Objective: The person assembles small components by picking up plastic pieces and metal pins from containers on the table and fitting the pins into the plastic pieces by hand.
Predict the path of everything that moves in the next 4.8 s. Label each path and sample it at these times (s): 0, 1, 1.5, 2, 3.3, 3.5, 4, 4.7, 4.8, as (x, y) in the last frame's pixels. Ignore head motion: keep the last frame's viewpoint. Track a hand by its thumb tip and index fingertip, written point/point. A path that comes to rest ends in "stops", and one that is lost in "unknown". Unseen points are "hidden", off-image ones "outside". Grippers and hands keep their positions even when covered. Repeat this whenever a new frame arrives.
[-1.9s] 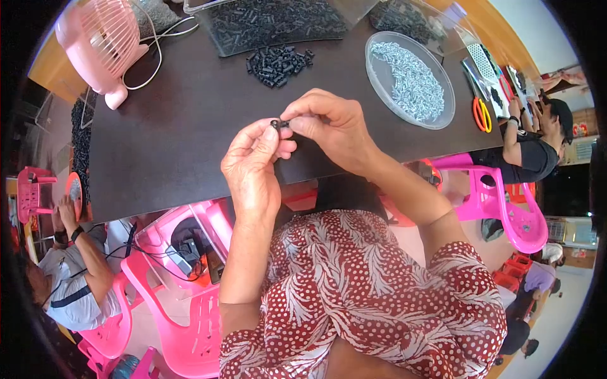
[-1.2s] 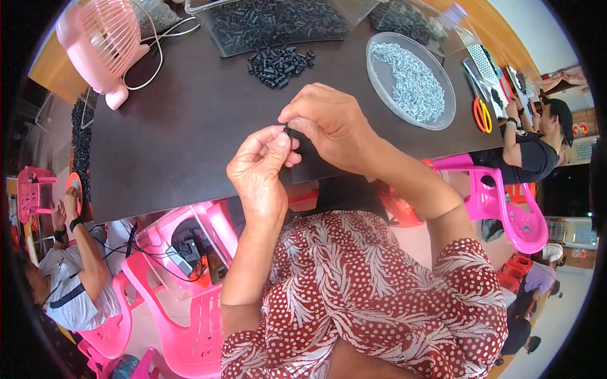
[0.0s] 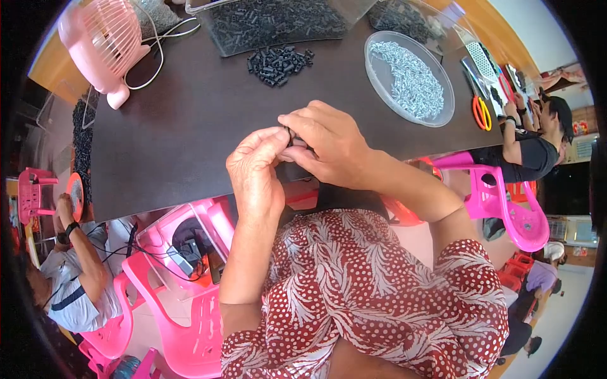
black plastic piece: (289, 141) (290, 150) (293, 160) (292, 156) hidden hidden hidden hidden hidden
black plastic piece: (288, 132) (289, 140) (292, 152) (292, 149) hidden hidden hidden hidden hidden
left hand: (279, 132)/(284, 131) (280, 141)/(292, 143) (284, 148)/(294, 153) (278, 145)/(290, 148) (249, 98)/(256, 79) (250, 103)/(259, 85) (248, 105)/(253, 89) (251, 124)/(254, 106) (252, 127)/(253, 111)
right hand: (290, 146)/(285, 117) (292, 152)/(287, 128) (293, 161)/(288, 141) (289, 158)/(287, 141) (414, 6)/outside (407, 36)/(407, 26) (300, 109)/(299, 96) (282, 123)/(276, 112) (285, 123)/(283, 113)

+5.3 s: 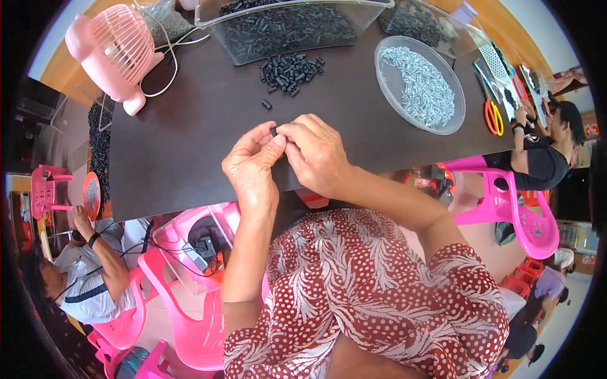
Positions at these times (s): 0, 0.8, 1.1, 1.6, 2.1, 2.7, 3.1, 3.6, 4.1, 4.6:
black plastic piece: (274, 132) (264, 133) (260, 123) (263, 125) (267, 128) (271, 129) (271, 128) (274, 129) hidden hidden
small metal spring pin: hidden hidden hidden hidden hidden (399, 75) (362, 79) (337, 81) (314, 83) (315, 81)
left hand: (280, 134)/(272, 123) (268, 136)/(262, 125) (264, 126)/(260, 118) (266, 127)/(261, 119) (269, 131)/(265, 122) (272, 133)/(268, 124) stops
right hand: (287, 140)/(287, 129) (374, 93)/(370, 87) (392, 78)/(386, 75) (400, 75)/(399, 76) (397, 77)/(399, 76) (402, 79)/(402, 76) (367, 80)/(365, 76) (321, 85)/(326, 84) (322, 75)/(335, 79) (319, 82)/(324, 79)

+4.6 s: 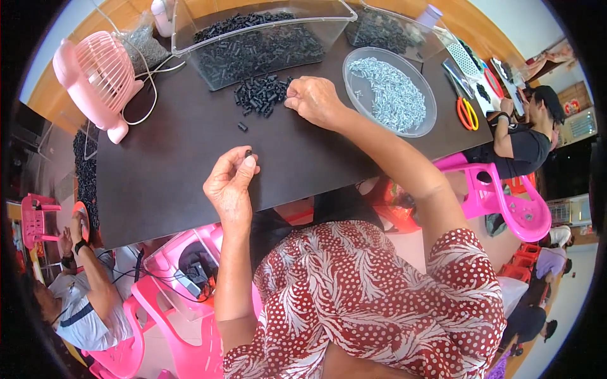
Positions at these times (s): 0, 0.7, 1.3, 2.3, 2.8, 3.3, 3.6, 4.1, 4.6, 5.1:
black plastic piece: hidden (250, 155) (264, 156) (257, 157) (259, 158) (257, 154) (264, 155) (268, 160) (271, 161) hidden
small metal spring pin: (285, 101) (308, 106) (268, 152) (257, 155) hidden hidden hidden hidden hidden hidden
black plastic piece: hidden hidden hidden hidden hidden (270, 142) (269, 148) (272, 151) (272, 157) hidden
right hand: (289, 102)/(294, 98) (312, 106)/(315, 104) (278, 151)/(274, 145) (286, 126)/(281, 121) (263, 113)/(264, 108) (275, 143)/(273, 137) (275, 152)/(273, 146) (282, 147)/(274, 143) (278, 153)/(274, 148) (277, 158)/(275, 153)

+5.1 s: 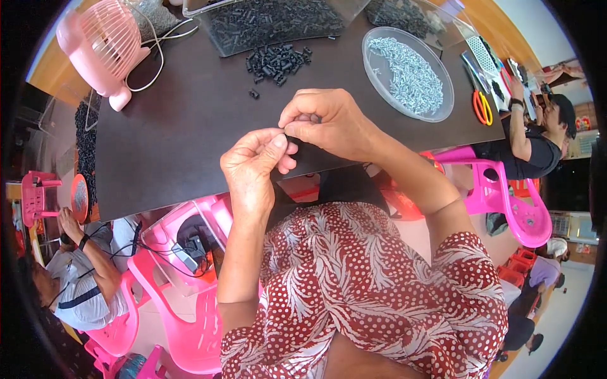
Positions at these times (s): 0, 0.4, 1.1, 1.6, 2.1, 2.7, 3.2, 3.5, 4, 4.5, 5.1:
black plastic piece: hidden hidden hidden (280, 128) (281, 133) (281, 139) (278, 138) (278, 138) (278, 137) (279, 136) (279, 141)
left hand: (282, 135)/(284, 131) (279, 135)/(282, 131) (278, 134)/(281, 132) (271, 131)/(277, 132) (274, 132)/(280, 131) (274, 142)/(277, 133) (272, 144)/(272, 134) (279, 146)/(281, 137) (279, 146)/(281, 138) (275, 145)/(267, 128) (277, 147)/(253, 124)
right hand: (290, 129)/(287, 124) (291, 128)/(285, 126) (288, 126)/(288, 125) (286, 147)/(284, 119) (285, 149)/(278, 122) (283, 152)/(278, 125) (288, 156)/(281, 130) (294, 148)/(286, 131) (286, 156)/(292, 138) (288, 154)/(290, 140) (283, 157)/(288, 144)

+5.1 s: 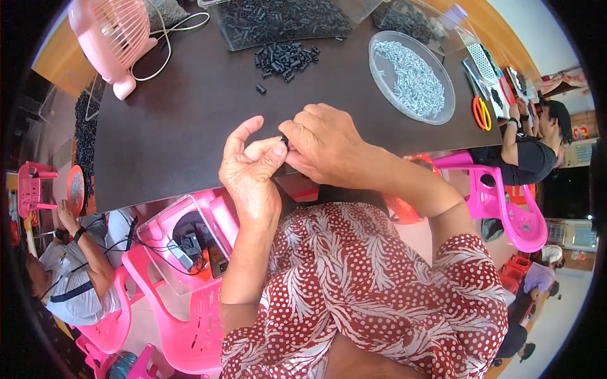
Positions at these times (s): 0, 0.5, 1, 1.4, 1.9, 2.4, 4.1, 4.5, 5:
black plastic piece: (261, 89) (261, 89) (261, 89) (261, 89) (261, 89) (261, 89) (259, 92) (263, 99) (269, 109)
small metal spring pin: (340, 39) (340, 39) (340, 39) (340, 39) (340, 39) (340, 39) (340, 39) (332, 53) (321, 75)
left hand: (282, 144)/(258, 120) (274, 142)/(258, 123) (272, 142)/(279, 142) (272, 145)/(280, 144) (272, 148)/(279, 142) (276, 146)/(282, 147) (247, 107)/(250, 91) (252, 103)/(252, 96) (264, 110)/(265, 107)
right hand: (288, 155)/(293, 141) (290, 154)/(286, 136) (289, 153)/(282, 127) (284, 158)/(282, 134) (285, 159)/(283, 140) (284, 162)/(284, 143) (351, 40)/(353, 37) (339, 48)/(341, 48) (324, 75)/(329, 73)

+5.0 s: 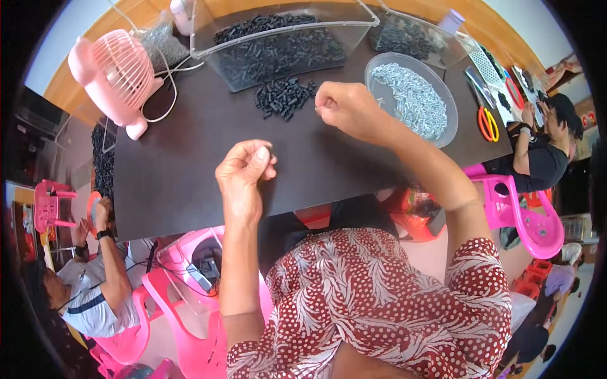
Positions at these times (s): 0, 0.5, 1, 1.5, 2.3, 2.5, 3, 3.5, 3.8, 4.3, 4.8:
black plastic piece: (269, 150) (275, 166) (272, 167) (278, 169) (281, 168) (282, 168) (284, 168) (269, 164) stops
small metal spring pin: (317, 111) (284, 155) (284, 157) (283, 167) hidden hidden hidden hidden hidden hidden hidden
left hand: (266, 148)/(268, 145) (276, 165)/(275, 155) (270, 165)/(274, 156) (268, 169)/(272, 162) (279, 171)/(279, 163) (279, 171)/(279, 164) (282, 168)/(280, 159) (273, 168)/(271, 159) (268, 170)/(265, 162) (271, 169)/(267, 160) (273, 168)/(267, 159)
right hand: (322, 109)/(327, 106) (294, 152)/(294, 149) (294, 155)/(291, 150) (292, 163)/(291, 159) (290, 179)/(281, 171) (292, 177)/(283, 167) (292, 162)/(287, 156) (280, 125)/(271, 119) (271, 129)/(269, 121) (273, 129)/(266, 123) (277, 147)/(270, 141)

